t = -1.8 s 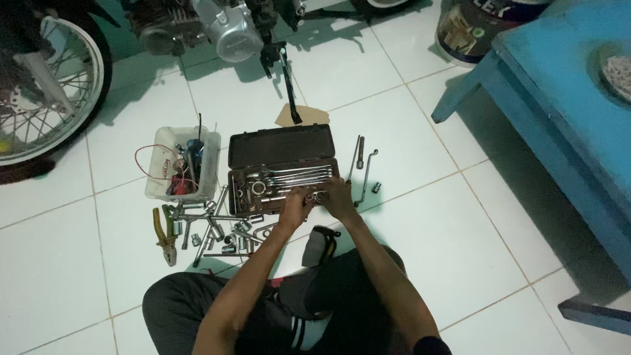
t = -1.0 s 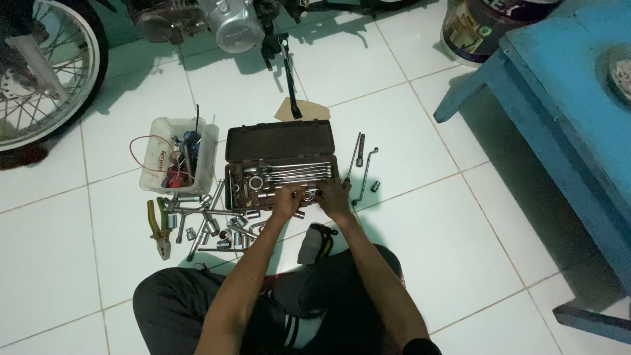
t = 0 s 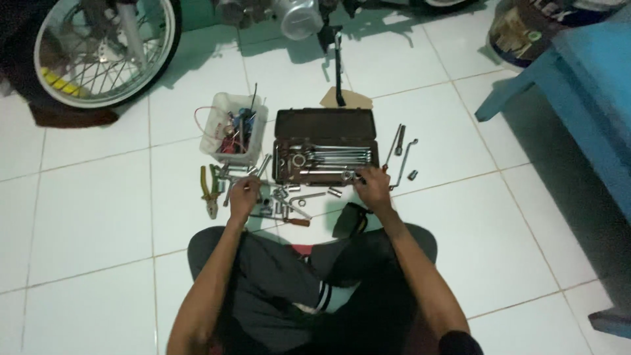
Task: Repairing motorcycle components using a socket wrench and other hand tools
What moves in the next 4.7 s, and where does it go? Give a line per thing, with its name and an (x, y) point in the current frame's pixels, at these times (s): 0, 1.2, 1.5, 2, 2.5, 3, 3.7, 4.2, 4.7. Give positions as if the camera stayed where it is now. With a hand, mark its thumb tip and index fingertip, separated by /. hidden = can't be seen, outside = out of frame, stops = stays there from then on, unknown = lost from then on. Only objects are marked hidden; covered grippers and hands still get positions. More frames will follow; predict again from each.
chrome socket: hidden (302, 191) (308, 191) (307, 192) (309, 192) (308, 190) (316, 212) (315, 212) (307, 206)
left hand: (254, 180)/(259, 180) (295, 195)/(296, 185) (302, 197)/(303, 180) (303, 199)/(302, 182) (305, 198)/(304, 183) (303, 191)/(301, 179) (318, 213)/(314, 202) (315, 215)/(315, 204) (320, 212)/(316, 202)
right hand: (355, 182)/(356, 172) (307, 198)/(309, 188) (312, 197)/(316, 184) (313, 200)/(315, 186) (314, 196)/(316, 185) (306, 199)/(314, 187) (318, 217)/(321, 207) (316, 219)/(319, 209) (355, 212)/(357, 202)

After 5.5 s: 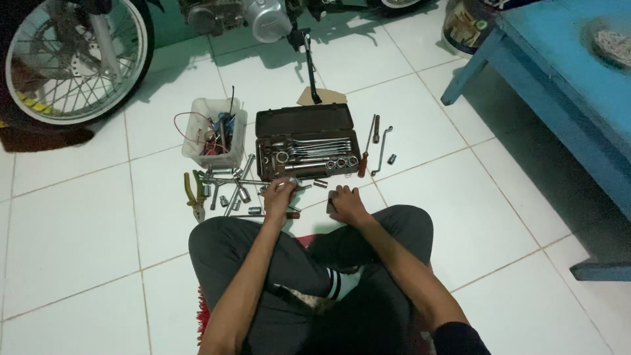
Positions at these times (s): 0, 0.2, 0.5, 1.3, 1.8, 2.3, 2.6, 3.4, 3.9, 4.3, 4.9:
gray and yellow cleaning cloth: (333, 202) (333, 201) (331, 200) (310, 183) stops
right hand: (331, 216)/(336, 198) (339, 214)/(336, 194) (336, 206)/(334, 192) (306, 192)/(311, 177) (309, 188)/(309, 173) (307, 194)/(306, 178) (310, 189)/(306, 174) (311, 192)/(307, 180) (309, 188)/(306, 176) (308, 195)/(305, 178) (312, 192)/(306, 173)

